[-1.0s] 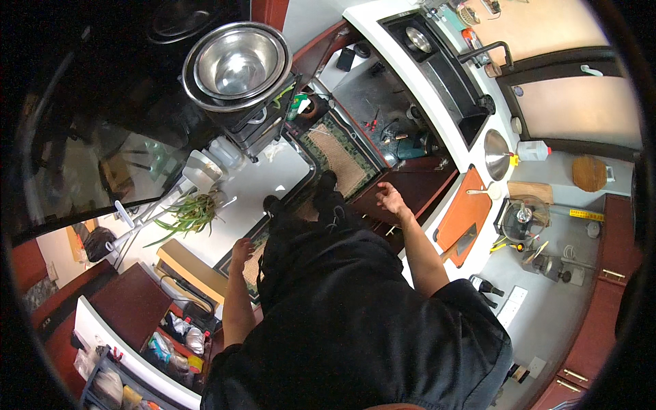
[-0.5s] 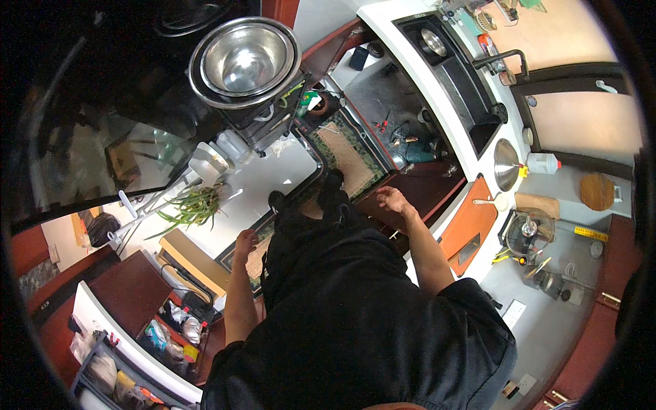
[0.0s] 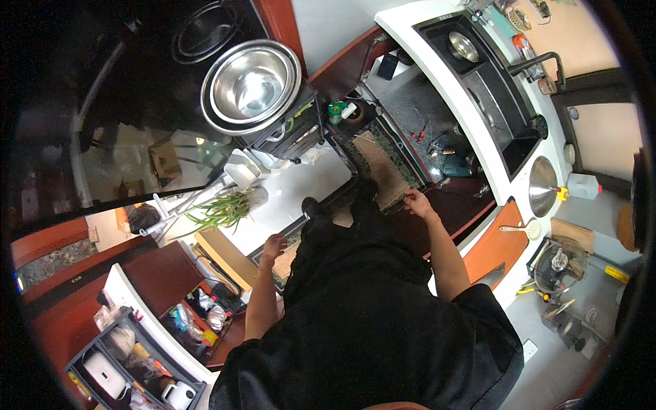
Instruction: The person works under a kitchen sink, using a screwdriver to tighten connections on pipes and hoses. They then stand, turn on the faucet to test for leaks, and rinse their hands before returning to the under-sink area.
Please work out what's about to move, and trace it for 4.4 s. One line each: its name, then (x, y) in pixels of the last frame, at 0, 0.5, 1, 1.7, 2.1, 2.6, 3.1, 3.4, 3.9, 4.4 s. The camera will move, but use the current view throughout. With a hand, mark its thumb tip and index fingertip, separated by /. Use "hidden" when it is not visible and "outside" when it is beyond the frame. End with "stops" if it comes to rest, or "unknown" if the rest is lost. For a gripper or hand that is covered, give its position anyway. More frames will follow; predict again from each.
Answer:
green fire extinguisher: (336, 111) (336, 111) (336, 111) (335, 113) (333, 109) (357, 112) (396, 124) (422, 103) (438, 86) (450, 83)
left hand: (284, 237)/(284, 233) (296, 221)/(297, 215) (325, 182)/(325, 177) (341, 121)/(326, 118) (335, 111)/(324, 108) (359, 120)/(346, 108) (389, 134)/(389, 119) (378, 127)/(377, 120) (370, 132)/(369, 124) (368, 129)/(366, 122)
right hand: (405, 198)/(406, 192) (412, 202)/(412, 197) (425, 182)/(428, 174) (367, 119)/(363, 112) (344, 119)/(341, 105) (357, 121)/(361, 106) (389, 134)/(397, 127) (418, 107)/(431, 105) (439, 82)/(458, 89) (449, 80)/(468, 86)

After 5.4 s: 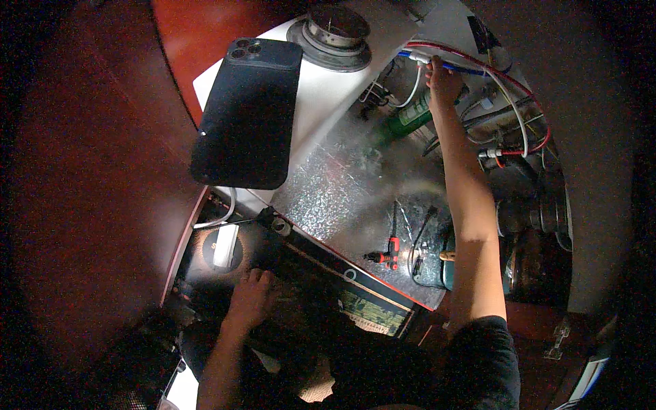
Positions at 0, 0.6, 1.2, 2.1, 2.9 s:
left hand: (276, 293)/(268, 274) (277, 305)/(272, 284) (276, 310)/(271, 288) (286, 280)/(277, 261) (282, 286)/(272, 270)
right hand: (429, 58)/(430, 64) (421, 63)/(424, 60) (411, 65)/(423, 53) (428, 25)/(430, 18) (431, 34)/(433, 30)

